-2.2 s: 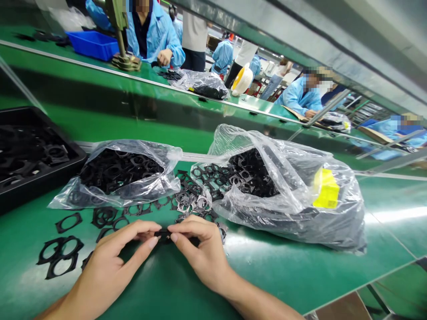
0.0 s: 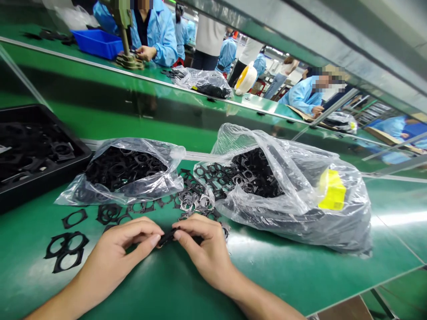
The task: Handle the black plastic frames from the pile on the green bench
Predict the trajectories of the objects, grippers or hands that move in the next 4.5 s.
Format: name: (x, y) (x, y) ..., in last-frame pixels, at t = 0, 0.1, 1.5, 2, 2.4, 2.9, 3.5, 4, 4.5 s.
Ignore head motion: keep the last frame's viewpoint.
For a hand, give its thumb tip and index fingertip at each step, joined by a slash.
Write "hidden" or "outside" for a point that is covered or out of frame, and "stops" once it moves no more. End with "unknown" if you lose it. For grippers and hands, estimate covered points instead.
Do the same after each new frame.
left hand: (161, 232)/(162, 238) (161, 233)/(161, 237) (153, 239)/(161, 239) (157, 242)/(164, 237) (154, 236)/(157, 235) (155, 233)/(157, 239) (163, 238)/(163, 245) (162, 238)/(164, 244) (159, 236)/(163, 231)
right hand: (175, 228)/(167, 226) (176, 227)/(168, 227) (178, 231)/(169, 229) (177, 230)/(170, 228) (174, 234)/(168, 237) (175, 235)/(167, 236) (167, 242)/(161, 243) (167, 239)/(166, 244) (172, 229)/(163, 232)

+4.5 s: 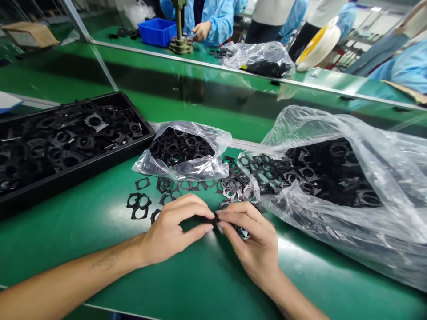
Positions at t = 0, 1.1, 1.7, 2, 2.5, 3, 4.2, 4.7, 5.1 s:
left hand: (210, 222)/(214, 218) (211, 216)/(209, 217) (207, 211)/(209, 217) (209, 214)/(208, 223) (211, 215)/(207, 220) (215, 217)/(206, 223) (213, 220)/(212, 222) (209, 214)/(212, 215) (212, 222)/(213, 217)
right hand: (222, 218)/(215, 219) (217, 213)/(220, 214) (216, 214)/(213, 229) (217, 214)/(216, 232) (217, 217)/(214, 231) (217, 220)/(212, 228) (215, 213)/(211, 228) (218, 213)/(215, 231) (211, 220)/(217, 235)

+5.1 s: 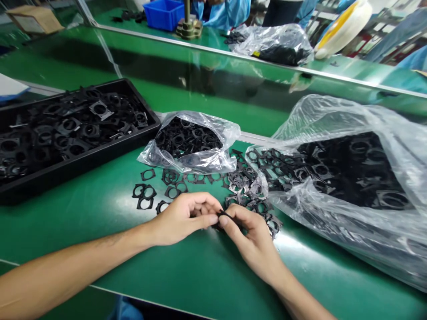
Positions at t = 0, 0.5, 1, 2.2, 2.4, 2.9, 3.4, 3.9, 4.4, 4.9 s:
left hand: (220, 217)/(221, 212) (218, 211)/(218, 210) (218, 211)/(217, 210) (218, 210)/(210, 219) (218, 210)/(211, 216) (217, 211)/(213, 217) (218, 213)/(214, 217) (218, 212)/(215, 211) (217, 216)/(217, 213) (221, 209)/(219, 210)
right hand: (219, 215)/(225, 230) (218, 216)/(219, 219) (223, 213)/(220, 215) (225, 204)/(222, 221) (225, 206)/(223, 222) (224, 205)/(221, 224) (223, 208)/(222, 217) (224, 209)/(218, 223) (222, 209)/(221, 227) (221, 211)/(221, 218)

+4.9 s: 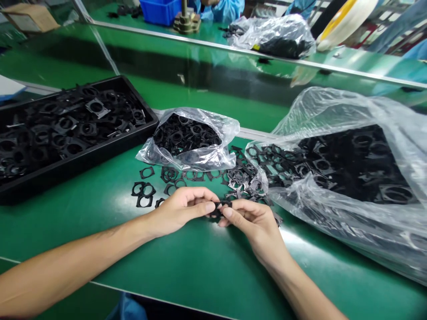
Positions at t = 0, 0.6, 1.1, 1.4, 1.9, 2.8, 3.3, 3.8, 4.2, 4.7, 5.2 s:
black plastic frame stack: (220, 211) (219, 208) (221, 213) (225, 216) (223, 219) (224, 207) (224, 206) (223, 206) (221, 213) hidden hidden
left hand: (220, 206)/(218, 206) (218, 195)/(220, 202) (218, 206)/(217, 208) (222, 212)/(213, 208) (219, 211)/(215, 212) (220, 200)/(217, 198) (214, 203)/(214, 200) (214, 202)/(213, 199) (225, 209)/(224, 203) (146, 134)/(150, 127) (124, 158)/(129, 153)
right hand: (220, 207)/(220, 215) (225, 206)/(222, 209) (226, 215)/(227, 213) (226, 221)/(230, 217) (230, 215)/(228, 217) (237, 210)/(227, 209) (225, 210)/(223, 209) (226, 209)/(223, 207) (218, 220)/(220, 223) (229, 205)/(225, 204) (234, 202)/(226, 201)

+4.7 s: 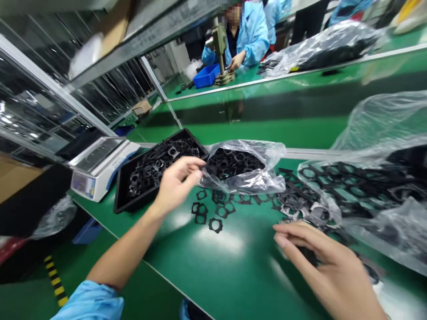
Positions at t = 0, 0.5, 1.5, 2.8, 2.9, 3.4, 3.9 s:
black plastic frame: hidden hidden (224, 244) (224, 221) (232, 223) (263, 235) (251, 227)
black plastic frame: hidden hidden (247, 208) (260, 241) (263, 242) (274, 237) (266, 231)
left hand: (201, 171)/(203, 165) (187, 187)/(190, 184) (227, 247)/(230, 240) (229, 221)/(231, 215) (242, 229)/(244, 220) (259, 239)/(265, 229) (244, 220)/(246, 220)
right hand: (276, 232)/(272, 232) (282, 231)/(274, 230) (249, 220)/(247, 224) (266, 249)/(262, 257) (270, 252)/(269, 261) (277, 240)/(280, 228) (271, 237)/(277, 234)

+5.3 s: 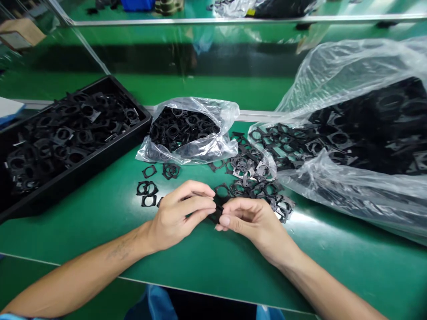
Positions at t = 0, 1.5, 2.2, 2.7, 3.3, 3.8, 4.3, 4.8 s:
black plastic frame: (216, 209) (217, 206) (225, 208) (219, 210) (219, 210) (219, 207) stops
black plastic frame: (219, 210) (220, 207) (227, 208) (222, 210) (221, 210) (221, 207) stops
left hand: (210, 204)/(215, 207) (209, 203)/(208, 202) (209, 209)/(221, 213) (212, 206)/(215, 206) (214, 206)/(216, 208) (216, 205)/(215, 206) (216, 206)/(219, 211) (216, 208)/(215, 213)
right hand: (217, 219)/(221, 219) (226, 211)/(227, 215) (227, 201)/(235, 214) (229, 210)/(223, 209) (231, 209)/(224, 214) (226, 206)/(224, 214) (220, 211)/(221, 221) (218, 208)/(226, 228)

